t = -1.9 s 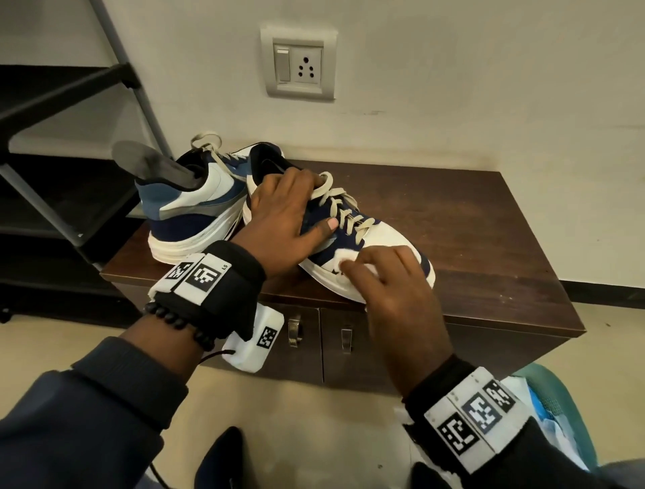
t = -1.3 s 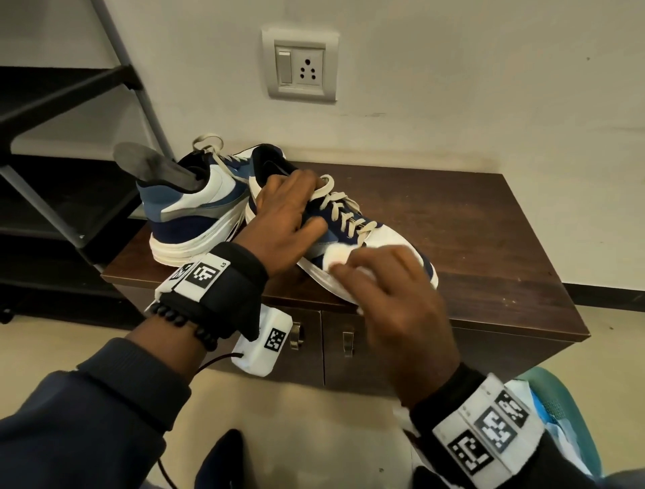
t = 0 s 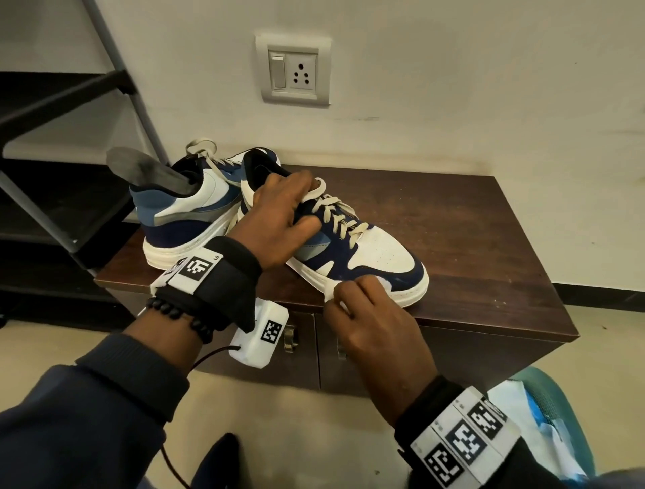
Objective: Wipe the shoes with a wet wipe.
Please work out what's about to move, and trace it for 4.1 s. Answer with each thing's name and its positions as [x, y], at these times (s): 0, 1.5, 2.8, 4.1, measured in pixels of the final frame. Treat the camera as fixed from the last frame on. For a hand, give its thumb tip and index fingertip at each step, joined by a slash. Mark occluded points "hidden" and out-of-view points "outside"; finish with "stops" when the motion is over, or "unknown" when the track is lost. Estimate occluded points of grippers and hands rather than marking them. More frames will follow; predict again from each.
white wet wipe: [333, 290] [419, 276] [354, 257] [348, 257]
left hand: [313, 215]/[310, 204] [319, 209]/[317, 201] [356, 232]/[324, 189] [351, 229]/[329, 194]
right hand: [348, 317]/[339, 317] [444, 282]/[418, 273] [371, 268]/[354, 257] [368, 254]/[355, 245]

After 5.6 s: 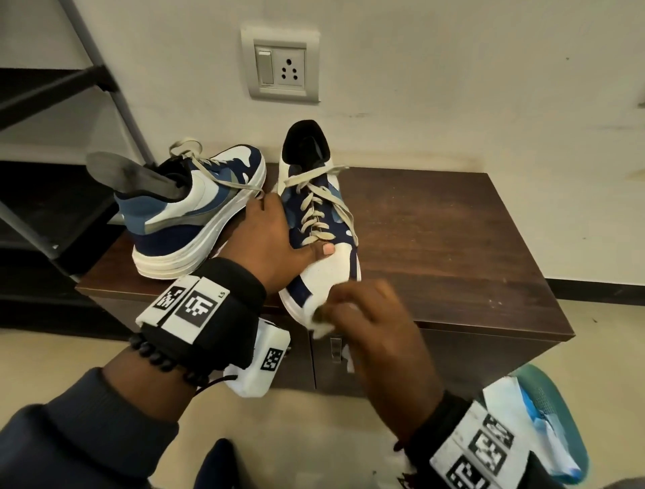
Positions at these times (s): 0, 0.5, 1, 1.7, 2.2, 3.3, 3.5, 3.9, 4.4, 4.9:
blue and white sneaker: [316, 222] [324, 220] [323, 222] [324, 223] [324, 223] [325, 223] [325, 222] [329, 219] stops
white wet wipe: [321, 319] [328, 310] [365, 270] [364, 298] [369, 269] [336, 339] [323, 329] [428, 386] [519, 408] [520, 415]
left hand: [331, 245]/[284, 202] [333, 240]/[300, 210] [330, 240]/[301, 212] [328, 239]/[303, 213] [328, 239]/[304, 211] [326, 238]/[302, 220] [325, 237]/[300, 219] [322, 233]/[300, 216] [324, 231]/[301, 220] [323, 231]/[301, 224]
right hand: [330, 332]/[317, 332] [344, 315]/[330, 305] [377, 274]/[363, 264] [375, 298]/[361, 291] [373, 256]/[361, 244] [346, 346]/[337, 326] [339, 327]/[330, 308] [438, 387]/[425, 383] [530, 409]/[528, 403] [621, 343]/[606, 345]

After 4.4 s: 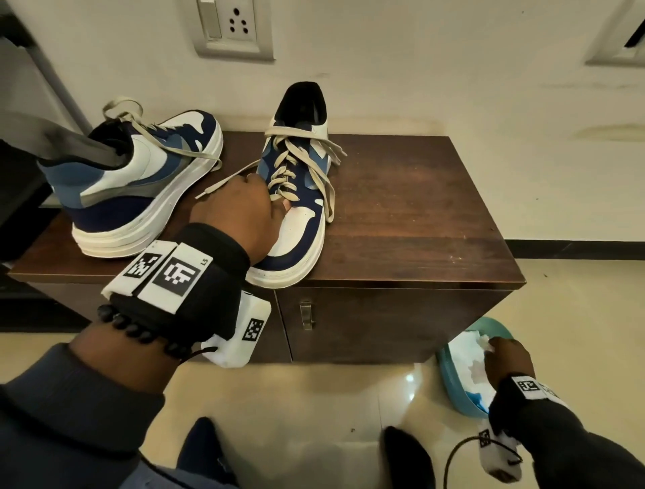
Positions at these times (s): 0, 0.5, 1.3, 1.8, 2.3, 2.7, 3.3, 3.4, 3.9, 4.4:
blue and white sneaker: [292, 186] [291, 185] [290, 186] [288, 186] [290, 190] [316, 165] [314, 169] [313, 170] [308, 184] [311, 176]
white wet wipe: [481, 358] [481, 362] [483, 379] hidden hidden hidden hidden hidden hidden hidden
left hand: [285, 197]/[262, 187] [285, 196]/[262, 191] [277, 192]/[262, 189] [276, 187]/[263, 187] [279, 182]/[262, 185] [330, 233]/[271, 175] [334, 233]/[272, 184] [331, 218]/[272, 182] [275, 171]/[256, 181] [322, 190]/[271, 172]
right hand: [490, 357]/[488, 352] [567, 289]/[555, 293] [343, 186]/[341, 199] [334, 114]/[319, 100] [349, 132]/[350, 148] [353, 36]/[353, 40] outside/[214, 9] [237, 25]/[221, 44] [358, 181]/[365, 191] outside/[376, 1]

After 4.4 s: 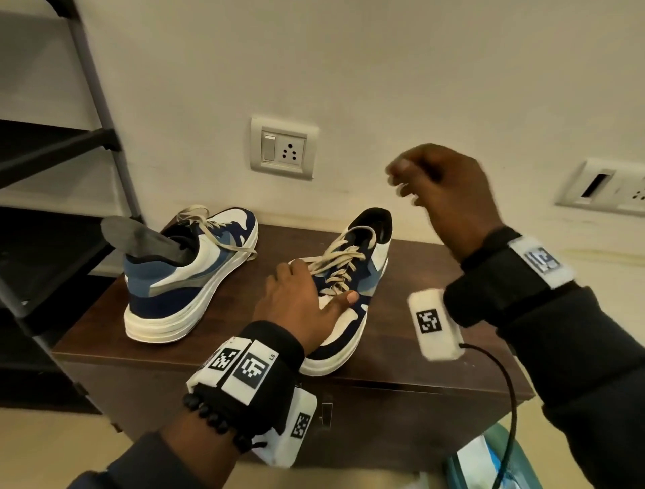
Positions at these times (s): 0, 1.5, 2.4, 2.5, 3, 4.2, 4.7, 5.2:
white wet wipe: hidden [489, 486] [534, 299] [546, 252] [364, 288] [376, 312] [372, 316] [342, 340]
left hand: [356, 297]/[308, 274] [367, 331]/[320, 277] [363, 326]/[319, 273] [364, 326]/[319, 271] [362, 327]/[321, 274] [350, 327]/[318, 275] [344, 346]/[308, 273] [337, 354]/[307, 276]
right hand: [427, 169]/[413, 176] [486, 468]/[490, 488] unknown

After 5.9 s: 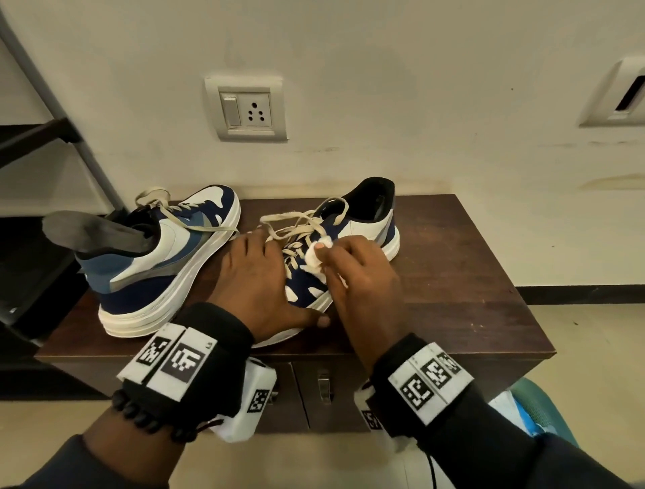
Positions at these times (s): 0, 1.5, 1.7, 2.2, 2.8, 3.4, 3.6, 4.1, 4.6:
blue and white sneaker: [317, 257] [312, 271] [313, 267] [313, 270] [315, 271] [304, 276] [303, 274] [313, 268] [320, 258]
white wet wipe: [317, 252] [329, 249] [323, 287] [329, 318] [337, 307] [314, 254] [318, 270] [351, 256] [352, 290]
left hand: [323, 324]/[282, 238] [315, 309]/[294, 237] [315, 309]/[295, 241] [316, 307]/[295, 243] [315, 306]/[298, 243] [314, 312]/[295, 251] [312, 310]/[294, 249] [321, 309]/[291, 240] [339, 304]/[309, 227]
right hand: [330, 266]/[325, 246] [339, 264]/[337, 250] [338, 311]/[333, 289] [340, 326]/[334, 312] [346, 316]/[340, 304] [328, 268]/[324, 251] [329, 278]/[323, 263] [354, 289]/[351, 273] [356, 306]/[352, 294]

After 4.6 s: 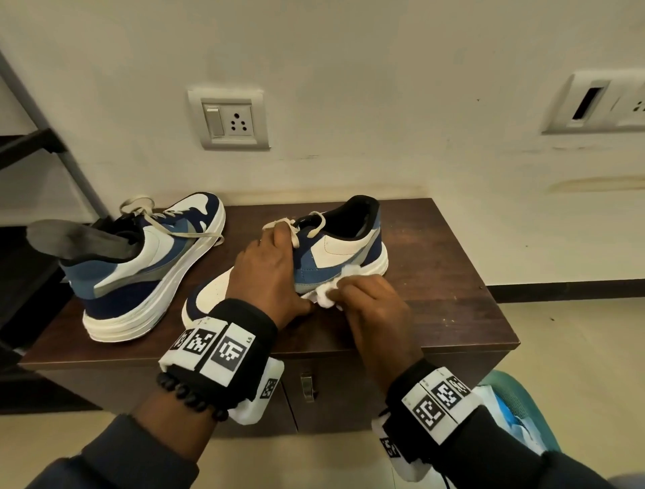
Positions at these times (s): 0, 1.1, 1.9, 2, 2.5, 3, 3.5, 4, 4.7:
blue and white sneaker: [300, 260] [289, 267] [286, 269] [286, 268] [283, 267] [275, 263] [272, 264] [275, 268] [274, 276]
white wet wipe: [331, 290] [328, 275] [342, 267] [338, 279] [339, 286] [347, 262] [342, 269] [336, 305] [315, 295]
left hand: [319, 304]/[289, 232] [302, 308]/[282, 238] [296, 309]/[280, 239] [296, 310]/[280, 239] [284, 305]/[277, 225] [325, 266]/[339, 241] [326, 269]/[341, 252] [313, 282]/[329, 267] [305, 283]/[324, 274]
right hand: [334, 305]/[331, 293] [340, 299]/[337, 283] [351, 280]/[350, 272] [350, 292]/[349, 284] [349, 312]/[345, 296] [361, 276]/[357, 261] [350, 292]/[351, 280] [338, 322]/[337, 309] [333, 331]/[327, 302]

